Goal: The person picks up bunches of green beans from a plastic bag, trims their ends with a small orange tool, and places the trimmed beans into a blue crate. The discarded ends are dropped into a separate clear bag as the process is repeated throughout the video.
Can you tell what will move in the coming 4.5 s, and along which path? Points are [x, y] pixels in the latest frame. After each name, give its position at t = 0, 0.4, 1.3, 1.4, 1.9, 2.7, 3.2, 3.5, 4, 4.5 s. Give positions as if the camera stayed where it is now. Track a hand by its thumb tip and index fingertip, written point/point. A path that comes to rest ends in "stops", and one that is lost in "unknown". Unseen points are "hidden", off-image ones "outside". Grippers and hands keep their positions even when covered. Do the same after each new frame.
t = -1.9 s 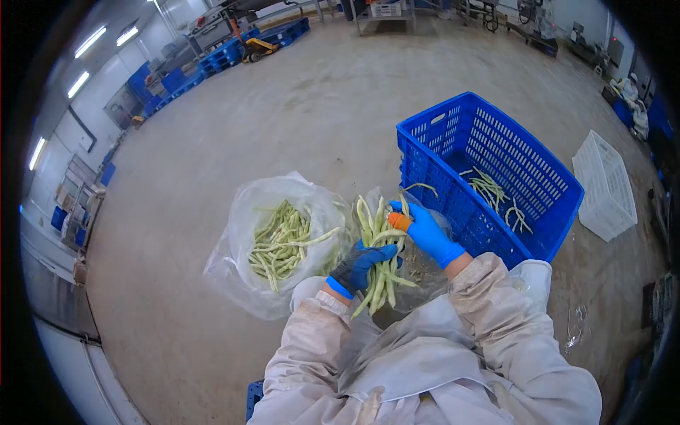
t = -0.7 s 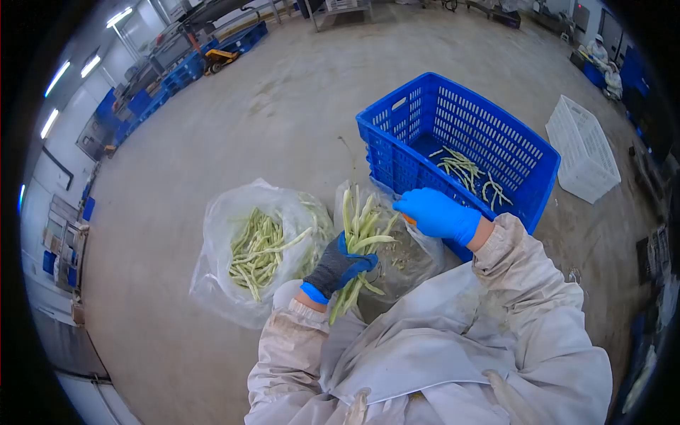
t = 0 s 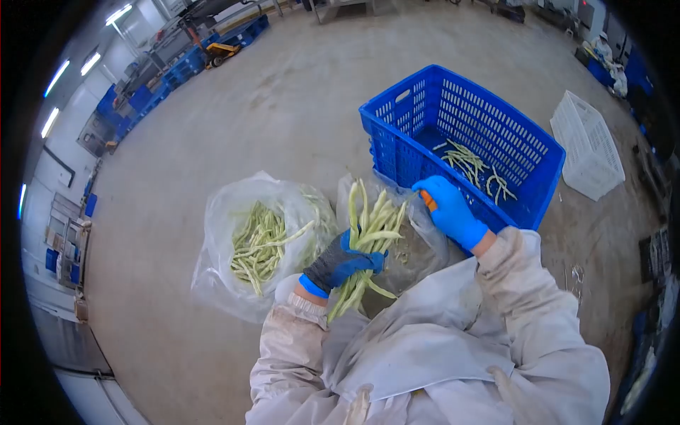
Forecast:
bunch of green beans: [365, 246] [370, 253] [382, 259] [384, 261] [381, 265] [374, 270] [371, 268] [375, 270] [385, 271] [392, 270]
small orange trimming tool: [427, 199] [424, 213] [437, 246] [431, 249] [422, 254] [458, 210] [417, 240] [422, 235] [430, 226] [432, 235]
left hand: [381, 263]/[386, 238] [390, 268]/[392, 251] [394, 274]/[391, 244] [395, 277]/[395, 249] [393, 278]/[390, 257] [385, 278]/[387, 260] [371, 276]/[386, 255] [376, 274]/[387, 252] [394, 287]/[398, 269] [400, 293]/[403, 269]
right hand: [429, 203]/[418, 191] [427, 210]/[412, 199] [431, 244]/[415, 225] [427, 248]/[408, 227] [420, 255]/[410, 251] [463, 209]/[458, 194] [412, 242]/[397, 234] [407, 247]/[400, 239] [426, 221]/[412, 210] [427, 239]/[419, 238]

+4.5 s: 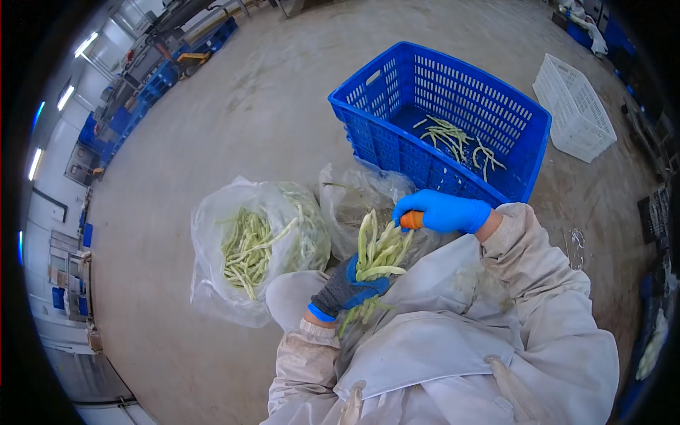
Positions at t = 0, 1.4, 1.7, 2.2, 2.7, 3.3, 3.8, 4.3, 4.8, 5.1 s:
bunch of green beans: [374, 261] [321, 247] [300, 243] [289, 245] [294, 256] [343, 261] [333, 256] [349, 243] [364, 247] [363, 245]
small orange trimming tool: [411, 220] [463, 222] [484, 202] [367, 236] [366, 249] [382, 221] [448, 137] [381, 201] [406, 194] [401, 192]
left hand: [385, 285]/[385, 259] [304, 234]/[312, 221] [268, 232]/[276, 218] [259, 235]/[269, 201] [266, 242]/[280, 200] [330, 254]/[339, 217] [335, 253]/[343, 229] [365, 253]/[368, 232] [376, 263]/[379, 232] [373, 261]/[377, 229]
right hand: [406, 226]/[398, 224] [450, 218]/[447, 228] [471, 190]/[473, 202] [359, 233]/[344, 218] [354, 251]/[346, 250] [384, 218]/[371, 212] [442, 135]/[439, 126] [377, 210]/[355, 200] [403, 195]/[386, 192] [395, 194]/[385, 190]

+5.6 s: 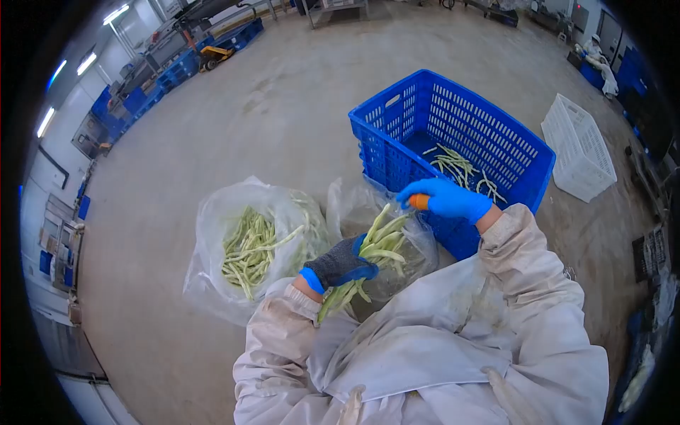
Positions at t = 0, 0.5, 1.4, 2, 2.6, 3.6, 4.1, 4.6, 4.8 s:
bunch of green beans: [369, 255] [365, 256] [376, 252] [368, 255] [328, 257] [323, 265] [335, 255] [332, 246] [332, 247]
small orange trimming tool: [419, 202] [410, 224] [426, 217] [402, 250] [436, 211] [402, 231] [406, 227] [414, 253] [396, 259]
left hand: [376, 270]/[382, 242] [373, 271]/[376, 252] [384, 255]/[398, 236] [377, 249]/[384, 238] [315, 250]/[329, 216] [300, 256]/[320, 213] [316, 249]/[334, 210] [308, 230]/[316, 207] [308, 231]/[316, 211]
right hand: [413, 203]/[399, 198] [413, 220]/[404, 217] [416, 217]/[407, 219] [410, 242]/[398, 240] [430, 208]/[425, 207] [394, 231]/[387, 228] [399, 225]/[391, 217] [409, 252]/[399, 236] [390, 256]/[383, 244]

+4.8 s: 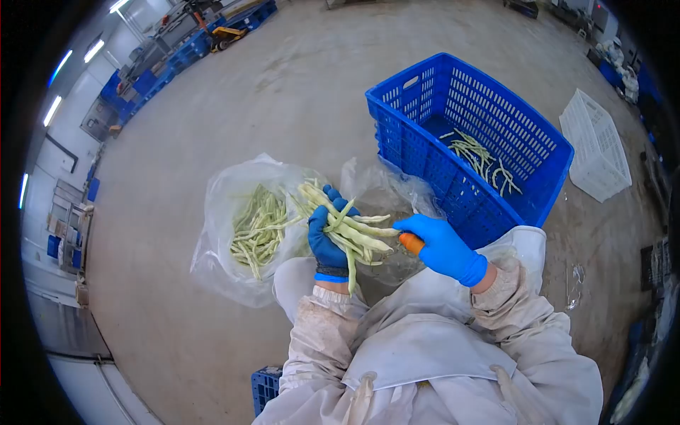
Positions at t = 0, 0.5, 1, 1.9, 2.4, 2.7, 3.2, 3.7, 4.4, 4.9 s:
bunch of green beans: [344, 227] [346, 229] [374, 242] [369, 228] [309, 225] [312, 227] [335, 227] [343, 223] [366, 242] [360, 235]
small orange trimming tool: [411, 243] [418, 218] [424, 193] [439, 193] [525, 189] [435, 217] [428, 207] [411, 241] [441, 205] [512, 177]
single green bean: hidden hidden hidden [415, 189] [334, 192] [342, 197] [379, 187] hidden hidden hidden
single green bean: hidden hidden hidden hidden hidden hidden hidden [374, 225] [402, 196] [461, 146]
left hand: [320, 210]/[329, 190] [329, 212]/[339, 194] [380, 235]/[389, 214] [362, 211]/[371, 189] [277, 212]/[287, 192] [281, 213]/[287, 193] [325, 214]/[332, 187] [326, 209]/[337, 178] [364, 227]/[375, 203] [359, 219]/[364, 193]
right hand: [405, 240]/[398, 227] [416, 252]/[398, 243] [426, 191]/[417, 183] [435, 183]/[421, 187] [516, 181]/[515, 181] [429, 210]/[424, 199] [420, 209]/[410, 186] [404, 239]/[397, 225] [438, 199]/[426, 183] [507, 167]/[500, 160]

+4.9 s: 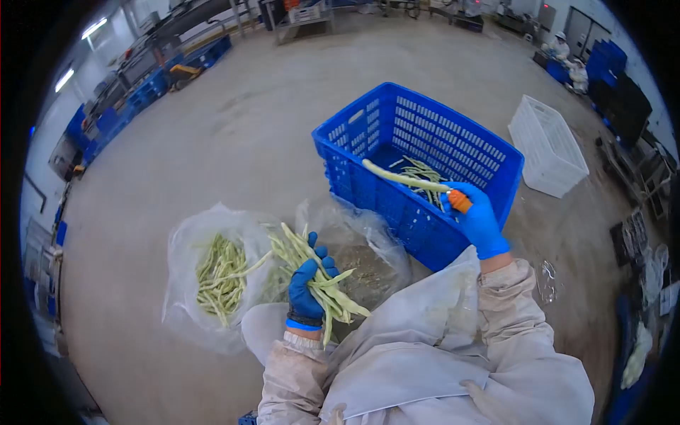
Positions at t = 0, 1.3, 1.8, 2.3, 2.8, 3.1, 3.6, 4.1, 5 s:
bunch of green beans: [316, 278] [318, 269] [316, 263] [310, 263] [313, 269] [330, 280] [320, 279] [320, 278] [331, 274]
small orange trimming tool: [458, 201] [373, 284] [389, 255] [381, 272] [375, 294] [385, 277] [384, 272] [372, 283] [357, 250]
left hand: [312, 264]/[314, 238] [305, 258]/[304, 226] [319, 256]/[308, 231] [307, 252]/[288, 232] [311, 255]/[308, 241] [333, 268]/[340, 251] [318, 265]/[318, 250] [319, 262]/[323, 248] [345, 269]/[341, 253]
right hand: [451, 193]/[444, 187] [370, 283]/[359, 272] [380, 257]/[367, 258] [375, 272]/[372, 269] [377, 294]/[373, 292] [376, 277]/[372, 275] [382, 273]/[369, 257] [362, 283]/[357, 280] [352, 246]/[344, 237]

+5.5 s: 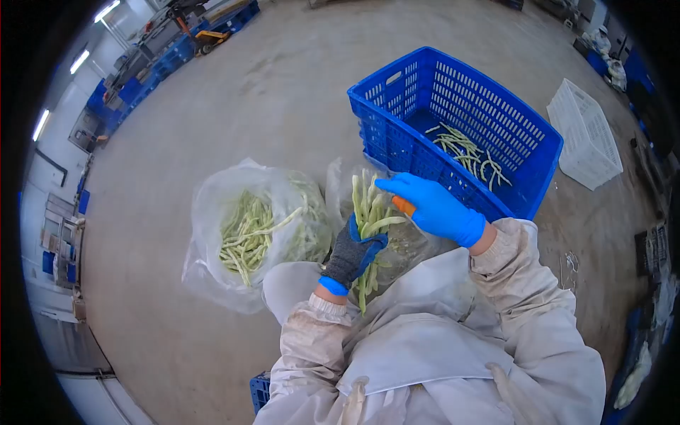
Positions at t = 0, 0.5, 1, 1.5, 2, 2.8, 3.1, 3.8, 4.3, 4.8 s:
bunch of green beans: [369, 228] [370, 230] [379, 223] [382, 229] [372, 226] [365, 228] [367, 230] [366, 234] [343, 230] [341, 233]
small orange trimming tool: [404, 205] [429, 177] [390, 235] [419, 194] [425, 191] [429, 168] [404, 218] [402, 233] [420, 219] [413, 232]
left hand: [386, 237]/[376, 214] [385, 244]/[371, 215] [382, 247]/[373, 218] [393, 247]/[389, 227] [390, 242]/[389, 222] [382, 249]/[370, 209] [382, 252]/[377, 218] [380, 249]/[368, 217] [355, 229]/[344, 195] [323, 216]/[333, 191]
right hand: [398, 204]/[383, 185] [419, 184]/[412, 168] [392, 234]/[372, 227] [414, 196]/[411, 186] [416, 186]/[410, 163] [419, 166]/[411, 157] [397, 218]/[375, 196] [399, 231]/[392, 225] [415, 213]/[408, 198] [408, 230]/[397, 222]

